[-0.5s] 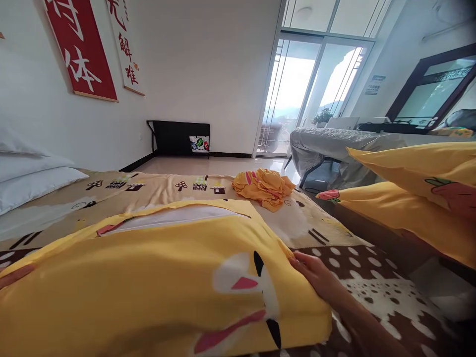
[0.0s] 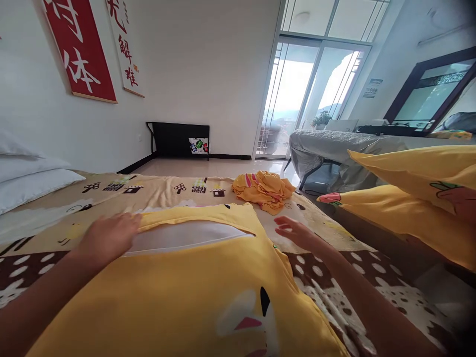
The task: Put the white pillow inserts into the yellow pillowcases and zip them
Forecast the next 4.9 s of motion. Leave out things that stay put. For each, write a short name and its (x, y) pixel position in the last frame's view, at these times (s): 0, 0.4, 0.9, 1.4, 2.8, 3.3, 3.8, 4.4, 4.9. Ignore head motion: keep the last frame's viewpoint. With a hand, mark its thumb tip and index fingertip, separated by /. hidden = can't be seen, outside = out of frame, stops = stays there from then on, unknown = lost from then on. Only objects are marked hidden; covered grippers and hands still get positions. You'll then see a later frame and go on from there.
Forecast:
yellow rabbit-print pillowcase: (175, 288) (172, 259) (177, 237) (171, 232) (178, 231) stops
white pillow insert: (182, 236) (182, 236) (182, 236) (182, 236) (151, 268) (151, 268) (150, 268) (146, 270) (146, 268)

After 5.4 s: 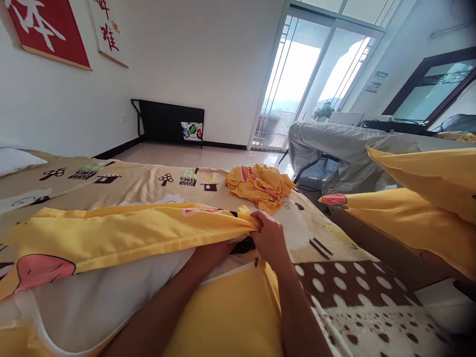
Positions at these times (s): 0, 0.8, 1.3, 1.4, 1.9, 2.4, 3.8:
white pillow insert: (104, 293) (110, 297) stops
left hand: (237, 239)/(238, 223) (238, 250)/(241, 248) unknown

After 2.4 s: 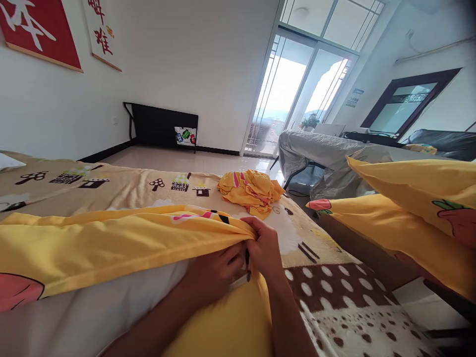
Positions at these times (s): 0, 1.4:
left hand: (238, 263)/(244, 260) (229, 269)/(233, 273)

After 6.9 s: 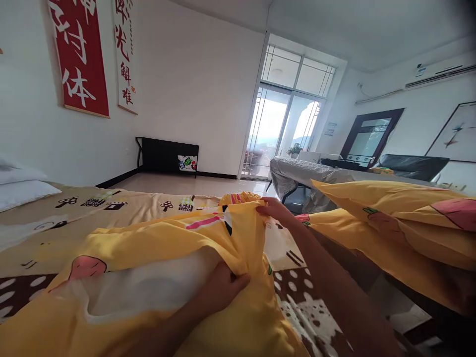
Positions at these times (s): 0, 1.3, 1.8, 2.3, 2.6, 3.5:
yellow rabbit-print pillowcase: (164, 256) (185, 281) (177, 275) (197, 268) (213, 282) (212, 276)
white pillow insert: (141, 286) outside (177, 355) (165, 341) (185, 351) (171, 342)
left hand: (250, 275)/(249, 274) (177, 210)/(169, 220) (171, 207)/(160, 221) unknown
right hand: (255, 206)/(261, 206) (267, 190)/(264, 192) (291, 172)/(287, 178) (286, 177)/(276, 167) (289, 174)/(278, 164) (268, 231)/(257, 221)

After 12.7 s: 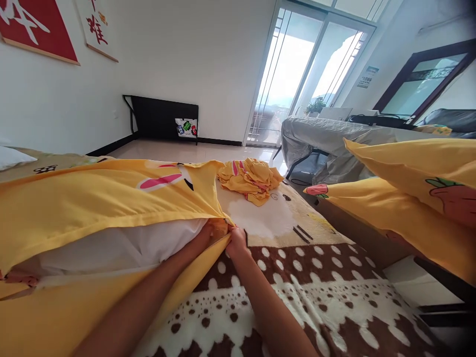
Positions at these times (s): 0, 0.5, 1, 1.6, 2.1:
white pillow insert: (119, 248) (114, 258) stops
left hand: (223, 220)/(224, 216) (217, 233)/(222, 237) (219, 242)/(223, 246) (219, 239)/(230, 232) (219, 243)/(225, 241)

